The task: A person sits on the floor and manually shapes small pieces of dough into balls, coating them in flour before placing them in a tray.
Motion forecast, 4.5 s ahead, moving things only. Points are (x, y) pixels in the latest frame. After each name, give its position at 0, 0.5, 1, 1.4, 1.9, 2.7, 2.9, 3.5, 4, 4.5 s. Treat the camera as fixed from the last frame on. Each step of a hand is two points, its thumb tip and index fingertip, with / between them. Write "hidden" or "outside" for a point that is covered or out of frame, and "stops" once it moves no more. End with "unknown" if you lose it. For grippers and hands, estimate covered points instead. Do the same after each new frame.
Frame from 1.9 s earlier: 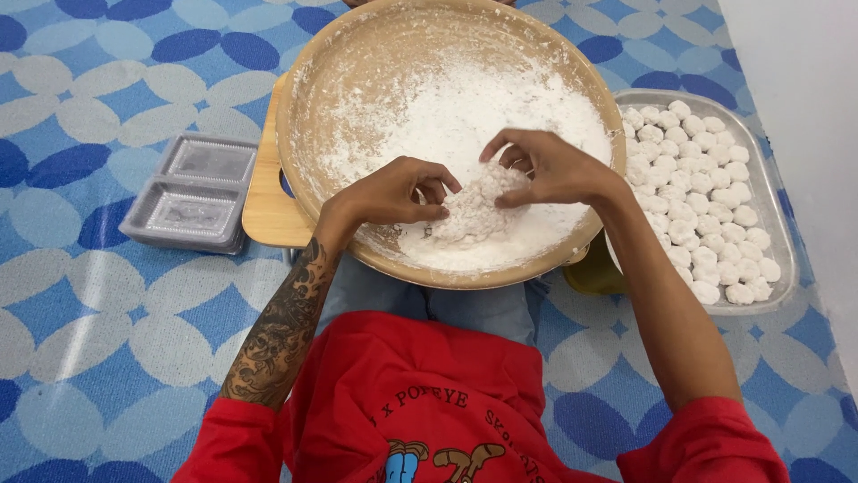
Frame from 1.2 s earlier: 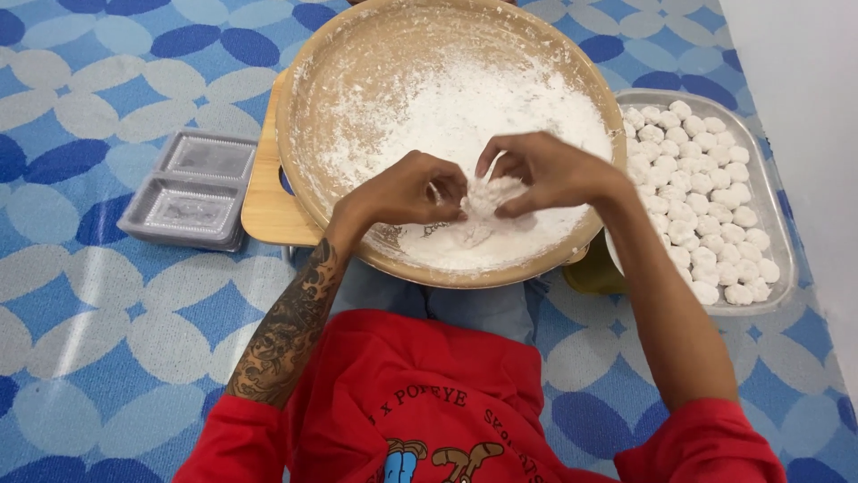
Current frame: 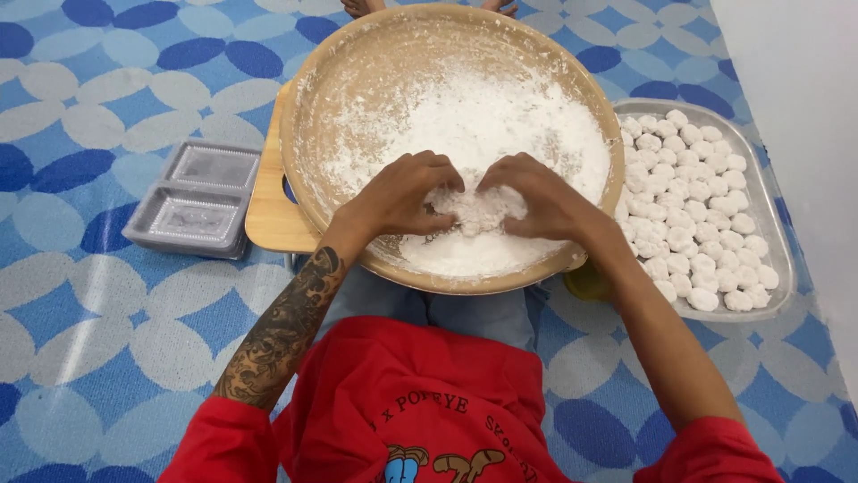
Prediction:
large floury dough lump: (479, 208) (474, 195) (470, 174) (464, 161) (471, 170) (473, 178) (475, 176) (475, 175) (469, 176) (462, 175)
left hand: (449, 218)/(459, 192) (465, 214)/(470, 167) (468, 188)/(473, 160) (473, 178)/(473, 141) (455, 183)/(477, 149) (466, 181)/(470, 165) stops
right hand: (508, 221)/(480, 191) (485, 206)/(481, 171) (470, 185)/(472, 163) (473, 160)/(479, 146) (477, 171)/(480, 152) (517, 189)/(510, 171) (499, 186)/(503, 144) (497, 152)/(482, 155) (514, 183)/(516, 169) (531, 202)/(528, 178)

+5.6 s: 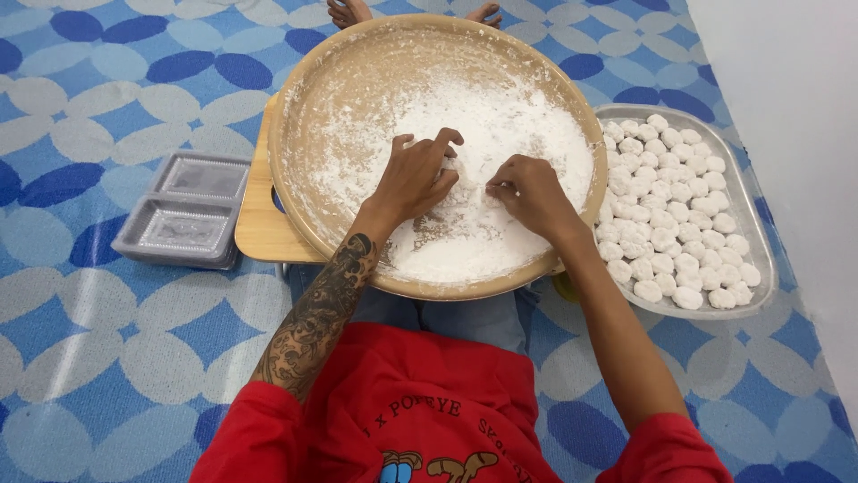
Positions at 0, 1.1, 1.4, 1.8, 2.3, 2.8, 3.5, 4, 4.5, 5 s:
left hand: (448, 171)/(457, 146) (445, 171)/(460, 145) (445, 170)/(460, 145) (446, 171)/(460, 146) (445, 171)/(459, 146) (446, 172)/(461, 146) (447, 170)/(460, 148) (448, 171)/(460, 149) (448, 172)/(461, 153) (454, 168)/(471, 157)
right hand: (492, 190)/(487, 184) (489, 187)/(490, 177) (496, 192)/(491, 182) (487, 190)/(490, 183) (492, 201)/(488, 184) (491, 196)/(491, 173) (483, 187)/(484, 170) (485, 184)/(486, 171) (488, 195)/(485, 185) (476, 207)/(482, 188)

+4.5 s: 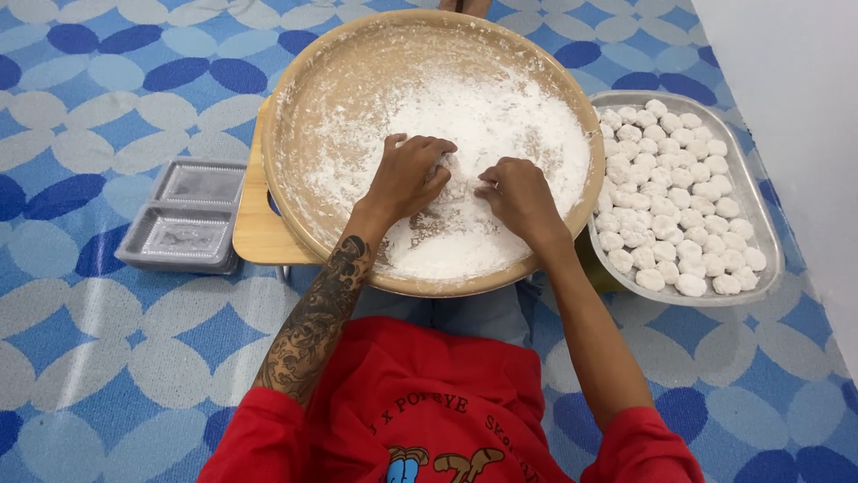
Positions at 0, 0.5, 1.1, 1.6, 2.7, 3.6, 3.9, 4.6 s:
large floury dough lump: (442, 164) (439, 167) (400, 151) (400, 151) hidden hidden hidden hidden
small floury dough ball: (483, 184) (481, 191) (472, 184) (478, 169) (471, 149) (469, 146) (464, 150) (472, 149)
left hand: (442, 168)/(455, 148) (447, 164)/(464, 152) (453, 176)/(467, 163) (459, 175)/(471, 157) (468, 151)/(469, 141) (466, 149)/(472, 135) (465, 157)/(472, 139) (470, 161)/(471, 140)
right hand: (484, 189)/(480, 180) (473, 202)/(477, 183) (475, 197)/(476, 181) (473, 178)/(480, 155) (473, 155)/(484, 134) (464, 158)/(476, 140) (468, 153)/(476, 142) (474, 155)/(485, 134)

